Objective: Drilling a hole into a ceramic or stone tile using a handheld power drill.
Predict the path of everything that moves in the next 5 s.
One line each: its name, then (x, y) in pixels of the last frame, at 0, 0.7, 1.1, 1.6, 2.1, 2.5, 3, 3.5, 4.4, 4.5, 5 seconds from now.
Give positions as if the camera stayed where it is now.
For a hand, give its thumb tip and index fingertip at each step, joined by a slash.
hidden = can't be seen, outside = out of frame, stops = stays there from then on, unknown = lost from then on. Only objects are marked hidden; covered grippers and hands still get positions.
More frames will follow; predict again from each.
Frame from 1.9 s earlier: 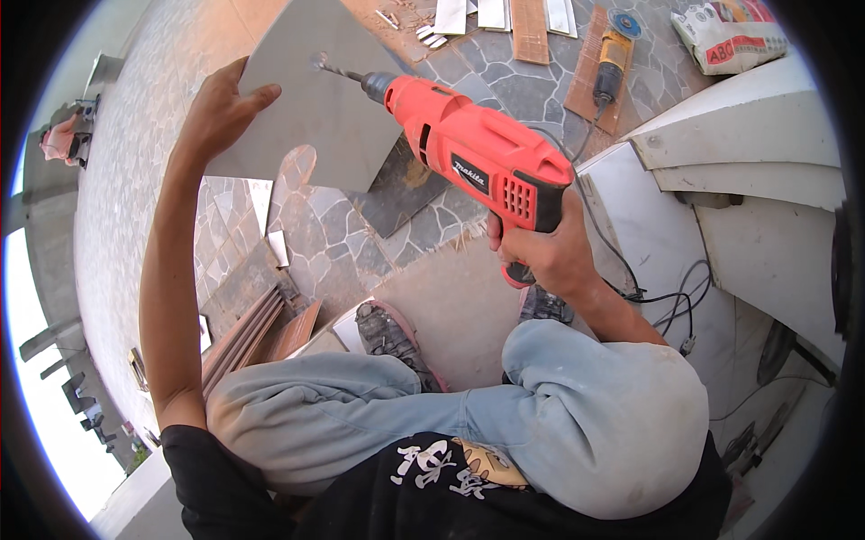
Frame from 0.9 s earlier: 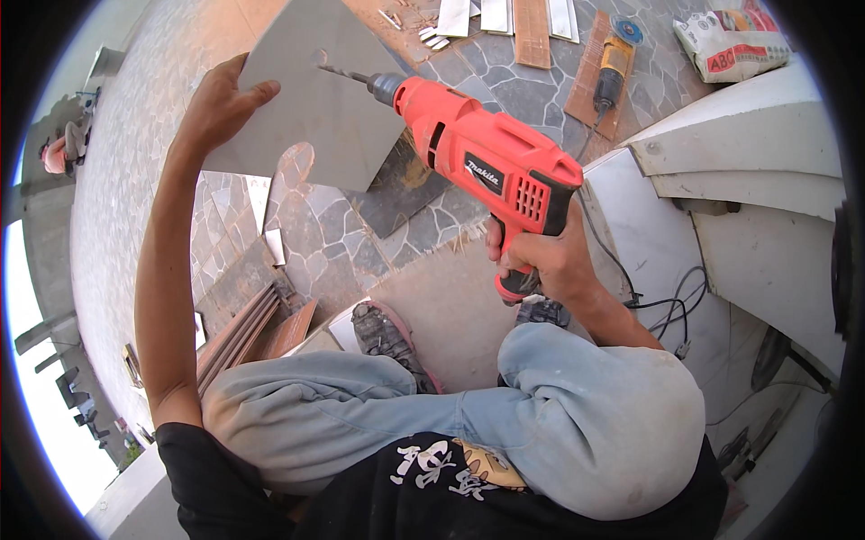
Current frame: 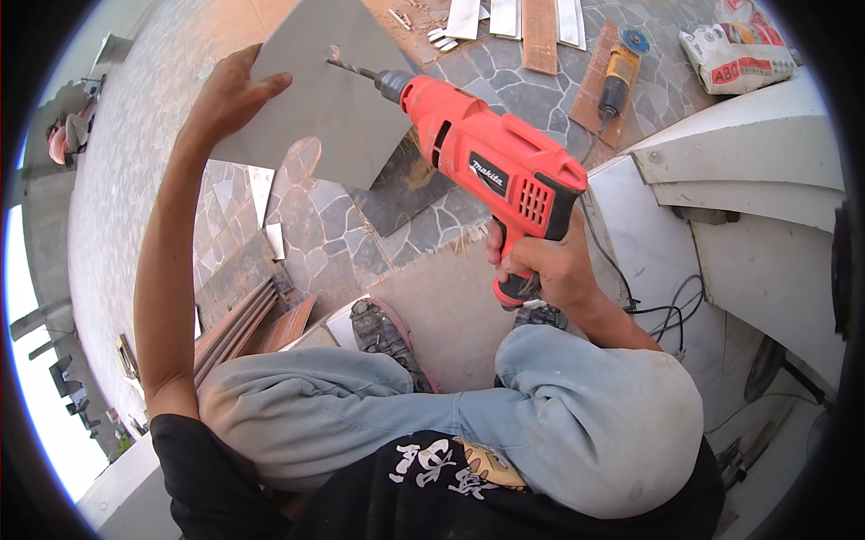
red corded power drill: (492, 150) (494, 149) (482, 149) (486, 147) (472, 142) (501, 127) (521, 139) (531, 162) (506, 167) (507, 169) (505, 180)
grey tile with notch and hole: (319, 96) (319, 95) (322, 94) (320, 96) (322, 88) (342, 64) (347, 77) (372, 85) (360, 112) stops
left hand: (286, 74)/(277, 55) (284, 74)/(277, 53) (285, 76)/(279, 53) (284, 77)/(277, 56) (251, 120)/(253, 83) (279, 42)/(278, 5) (319, 18)/outside (398, 5)/outside (353, 79)/(352, 61) (351, 85)/(356, 55) (328, 113)/(317, 101)
right hand: (515, 252)/(500, 229) (516, 251)/(498, 227) (508, 242)/(501, 224) (507, 240)/(503, 227) (493, 227)/(492, 191) (515, 215)/(517, 177) (536, 228)/(530, 197) (533, 231)/(522, 200) (507, 209)/(497, 191) (507, 214)/(497, 194) (499, 222)/(490, 208)

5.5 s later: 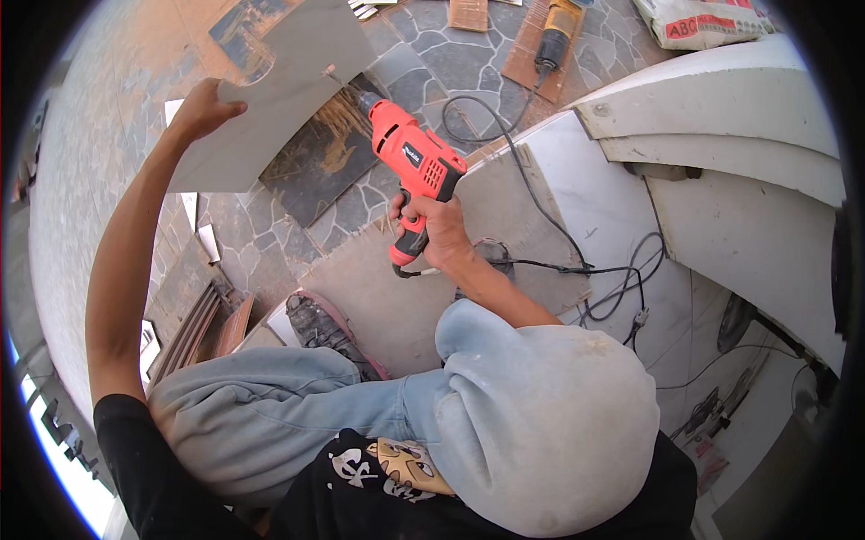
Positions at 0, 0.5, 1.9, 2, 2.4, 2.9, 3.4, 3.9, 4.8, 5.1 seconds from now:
left hand: (238, 104)/(227, 93) (241, 104)/(229, 95) (242, 106)/(232, 94) (241, 106)/(231, 92) (241, 110)/(232, 96) (245, 114)/(233, 106) stops
right hand: (408, 206)/(404, 191) (410, 208)/(406, 195) (410, 209)/(406, 192) (411, 208)/(407, 192) (411, 208)/(406, 193) (414, 207)/(409, 193) (419, 198)/(421, 198) (424, 201)/(423, 202) stops

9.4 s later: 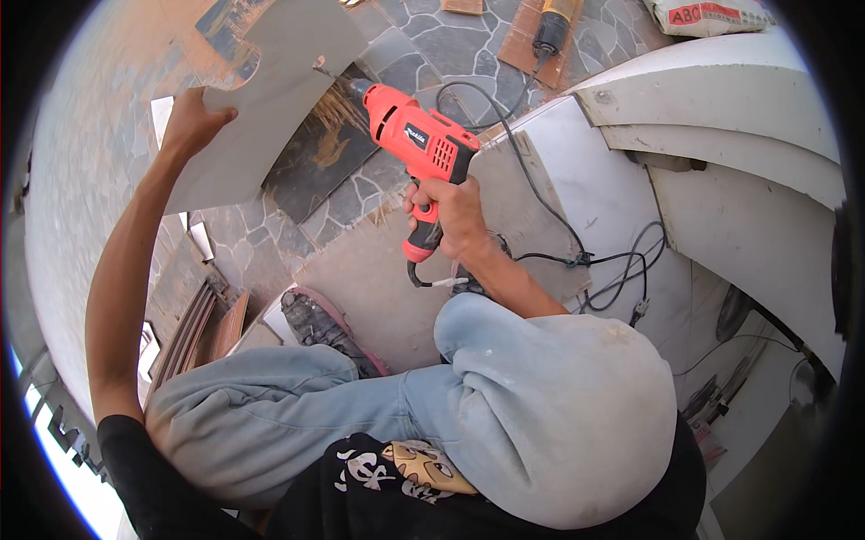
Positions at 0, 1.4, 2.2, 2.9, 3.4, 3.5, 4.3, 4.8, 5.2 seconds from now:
right hand: (417, 188)/(415, 182) (422, 193)/(416, 184) (425, 188)/(422, 176) (429, 190)/(424, 177) stops

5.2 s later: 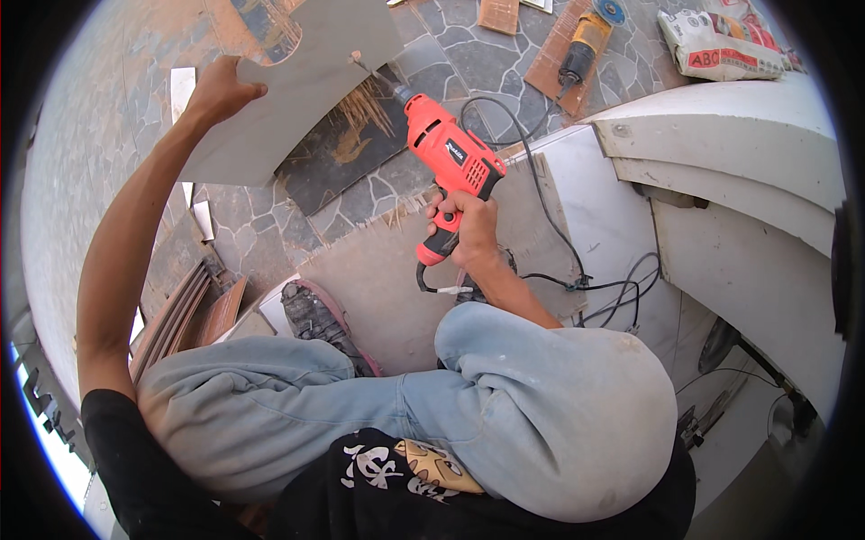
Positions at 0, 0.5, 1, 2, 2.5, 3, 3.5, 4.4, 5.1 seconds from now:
red corded power drill: (453, 150) (451, 153) (452, 150) (450, 159) (473, 172) (466, 204) (462, 200) (441, 114) (424, 79)
grey tile with notch and hole: (297, 84) (298, 85) (295, 87) (297, 86) (295, 86) (280, 70) outside (239, 38) (242, 44)
left hand: (260, 88)/(250, 76) (261, 86)/(249, 75) (258, 88)/(247, 77) (259, 84)/(247, 73) (280, 72)/(277, 47) (287, 0)/outside outside (184, 21)/(184, 9) (185, 25)/(176, 5)
right hand: (447, 203)/(441, 188) (443, 204)/(439, 193) (446, 200)/(443, 190) (442, 212)/(434, 196) (475, 233)/(455, 203) (474, 256)/(452, 235) (469, 249)/(449, 228) (462, 209)/(441, 166) (435, 156)/(434, 145)

